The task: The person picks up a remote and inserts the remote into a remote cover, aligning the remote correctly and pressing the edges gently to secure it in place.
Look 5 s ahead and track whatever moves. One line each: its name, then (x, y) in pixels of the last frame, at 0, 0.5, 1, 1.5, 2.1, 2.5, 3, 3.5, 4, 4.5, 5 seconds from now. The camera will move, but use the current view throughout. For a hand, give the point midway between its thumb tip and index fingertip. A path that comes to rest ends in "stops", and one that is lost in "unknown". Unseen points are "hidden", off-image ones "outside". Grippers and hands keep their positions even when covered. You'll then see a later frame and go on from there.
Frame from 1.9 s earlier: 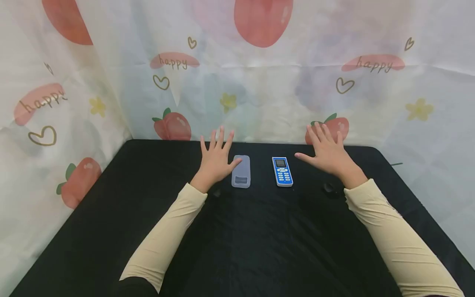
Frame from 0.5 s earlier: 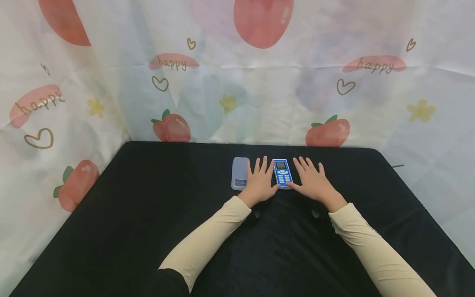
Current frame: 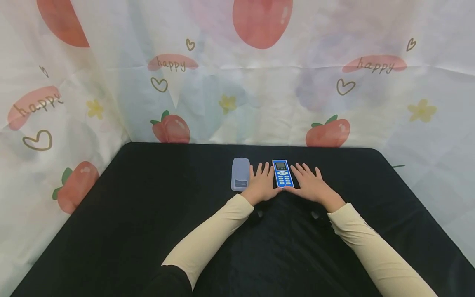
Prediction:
blue and white remote control: (283, 174) (283, 175) (283, 173) (285, 166) (285, 158) (284, 156) (281, 156) (281, 159) (285, 160) (283, 160) (277, 161)
left hand: (286, 176) (288, 180) (287, 178) (288, 172) (286, 166) (285, 165) (285, 162) (287, 165) (291, 170) (288, 170) (279, 166)
right hand: (296, 176) (295, 173) (296, 172) (300, 165) (301, 158) (299, 156) (294, 159) (291, 160) (293, 161) (291, 163) (286, 165)

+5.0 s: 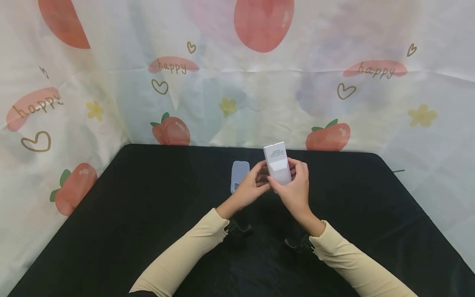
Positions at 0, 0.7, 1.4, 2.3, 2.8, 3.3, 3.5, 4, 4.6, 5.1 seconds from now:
blue and white remote control: (278, 164) (268, 176) (260, 183) (255, 190) (255, 191) (255, 192) (254, 192) (258, 189) stops
left hand: (279, 169) (268, 169) (258, 176) (245, 179) (245, 179) (245, 177) (246, 177) (248, 178) stops
right hand: (286, 168) (282, 180) (274, 188) (268, 194) (267, 195) (267, 195) (266, 195) (271, 193) stops

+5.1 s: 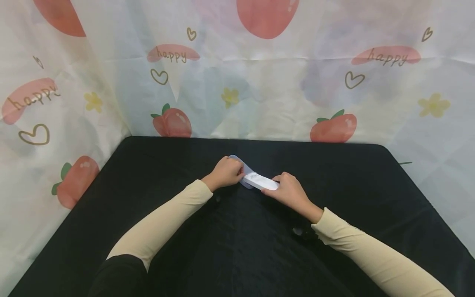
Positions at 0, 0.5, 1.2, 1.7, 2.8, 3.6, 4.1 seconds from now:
blue and white remote control: (261, 182) (259, 181) (259, 183) (259, 183) (255, 181) (255, 183) (257, 170)
translucent remote cover: (243, 170) (243, 174) (237, 176) (238, 176) (239, 176) (236, 175) (234, 158)

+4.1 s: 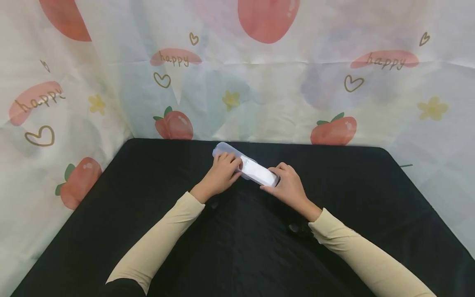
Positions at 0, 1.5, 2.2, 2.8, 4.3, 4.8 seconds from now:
blue and white remote control: (258, 172) (267, 158) (263, 173) (264, 162) (264, 167) (267, 149)
translucent remote cover: (235, 159) (244, 139) (238, 165) (241, 148) (242, 160) (251, 131)
left hand: (249, 171) (253, 169) (264, 158) (262, 160) (265, 160) (264, 152)
right hand: (272, 180) (283, 169) (281, 173) (282, 168) (281, 170) (282, 157)

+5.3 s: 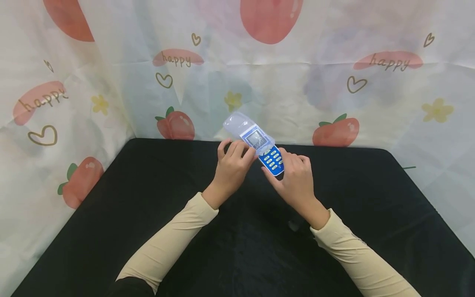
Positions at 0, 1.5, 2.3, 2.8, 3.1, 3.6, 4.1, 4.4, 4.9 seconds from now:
blue and white remote control: (263, 150) (259, 167) (265, 158) (262, 157) (261, 158) (259, 173) (259, 174) (257, 177) (265, 154)
translucent remote cover: (249, 134) (240, 158) (249, 147) (250, 148) (249, 150) (246, 168) (246, 170) (244, 173) (253, 147)
left hand: (263, 153) (270, 163) (258, 162) (259, 163) (260, 167) (264, 159) (264, 162) stops
right hand: (278, 160) (274, 170) (279, 165) (279, 166) (279, 167) (277, 176) (280, 179) (279, 182) (285, 163)

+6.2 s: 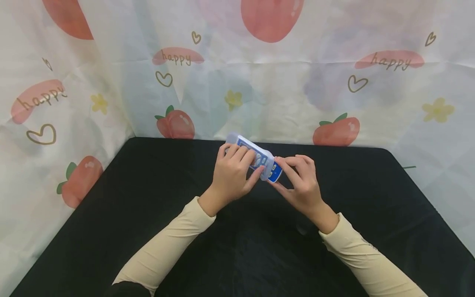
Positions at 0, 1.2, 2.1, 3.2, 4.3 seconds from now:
blue and white remote control: (259, 159) (251, 173) (256, 166) (253, 163) (254, 157)
translucent remote cover: (250, 154) (245, 171) (249, 162) (250, 160) (251, 155)
left hand: (267, 164) (257, 175) (261, 164) (267, 166) (267, 169)
right hand: (281, 170) (276, 182) (281, 174) (277, 169) (279, 166)

